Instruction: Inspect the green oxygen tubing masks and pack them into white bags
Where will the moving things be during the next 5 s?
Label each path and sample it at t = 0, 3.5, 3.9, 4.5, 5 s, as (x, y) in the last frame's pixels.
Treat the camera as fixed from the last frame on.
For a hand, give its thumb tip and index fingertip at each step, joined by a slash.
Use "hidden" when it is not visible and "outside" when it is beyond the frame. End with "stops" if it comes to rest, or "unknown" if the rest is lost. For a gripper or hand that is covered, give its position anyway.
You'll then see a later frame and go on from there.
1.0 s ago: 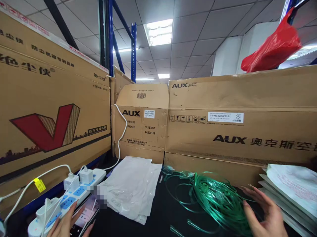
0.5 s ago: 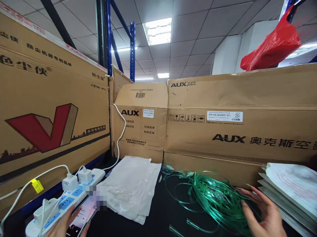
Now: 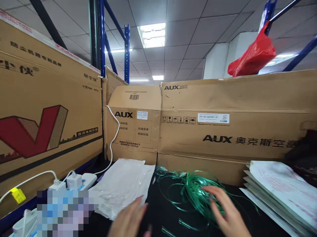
clear oxygen mask: hidden hidden (238, 196) (176, 203) (180, 206)

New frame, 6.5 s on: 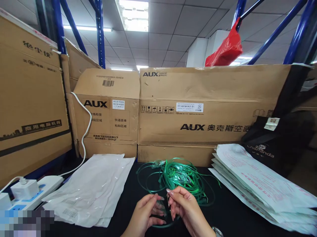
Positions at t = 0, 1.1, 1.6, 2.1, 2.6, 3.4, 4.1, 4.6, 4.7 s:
clear oxygen mask: (159, 208) (157, 197) (155, 197) (157, 195) (154, 192) (159, 192) (158, 196) (156, 193) (157, 193)
small metal nose clip: (168, 199) (161, 207) (159, 206) (163, 205) (160, 203) (162, 201) (166, 202) (165, 199) (165, 199)
left hand: (158, 193)/(162, 199) (156, 190)/(150, 175) (156, 190)/(151, 179) (157, 192)/(152, 181) (158, 193)/(155, 182) (157, 191)/(151, 183) (164, 200)/(160, 195) (160, 196)/(153, 195) (161, 198)/(152, 196)
right hand: (171, 189)/(172, 197) (166, 206)/(168, 209) (164, 205)/(166, 209) (163, 202)/(166, 206) (165, 203)/(161, 191) (169, 208)/(166, 204) (170, 201)/(169, 203) (168, 205)/(166, 200) (167, 203)/(166, 201)

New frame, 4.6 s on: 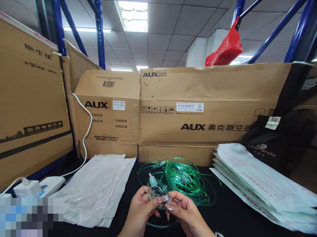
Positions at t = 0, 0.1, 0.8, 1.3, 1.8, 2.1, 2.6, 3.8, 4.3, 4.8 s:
left hand: (162, 196)/(154, 195) (162, 198)/(154, 196) (165, 201)/(157, 198) (168, 204)/(157, 200) (168, 204)/(157, 200) (167, 203)/(156, 200) (169, 205)/(158, 200) stops
right hand: (169, 206)/(167, 200) (168, 203)/(167, 201) (170, 199)/(169, 203) (170, 200)/(171, 205) (171, 199)/(173, 206) (170, 199)/(170, 202) (170, 199)/(172, 206) (170, 200)/(171, 205) (170, 201)/(172, 205) (171, 198)/(177, 206)

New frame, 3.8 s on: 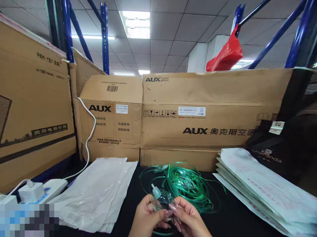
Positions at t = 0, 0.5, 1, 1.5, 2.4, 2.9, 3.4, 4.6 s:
right hand: (173, 205)/(174, 211) (173, 206)/(175, 211) (174, 204)/(180, 213) (173, 204)/(178, 212) (173, 203)/(178, 211) (175, 201)/(181, 211) (172, 203)/(176, 213) (174, 198)/(178, 214)

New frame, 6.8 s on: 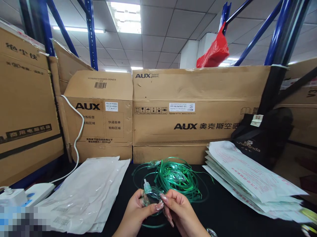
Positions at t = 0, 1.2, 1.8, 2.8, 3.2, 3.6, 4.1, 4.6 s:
left hand: (161, 205)/(154, 197) (163, 208)/(156, 195) (162, 208)/(158, 196) (162, 207)/(156, 194) (159, 200)/(159, 190) (157, 197)/(153, 192) (156, 199)/(155, 198) (156, 197)/(156, 197)

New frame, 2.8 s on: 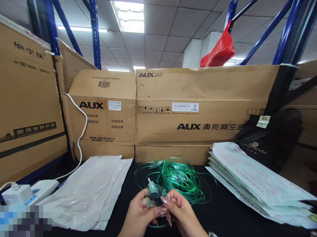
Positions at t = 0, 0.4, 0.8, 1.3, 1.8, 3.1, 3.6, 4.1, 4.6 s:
left hand: (165, 208)/(159, 194) (162, 201)/(161, 190) (160, 198)/(156, 192) (159, 199)/(158, 198) (158, 198)/(159, 197) (161, 202)/(158, 195) (157, 199)/(158, 193) (157, 195)/(159, 194) (159, 198)/(161, 197)
right hand: (164, 197)/(167, 204) (168, 193)/(171, 200) (168, 193)/(170, 204) (166, 196)/(165, 203) (167, 196)/(166, 201) (166, 194)/(167, 202) (165, 196)/(165, 204) (167, 192)/(170, 203) (168, 192)/(172, 204)

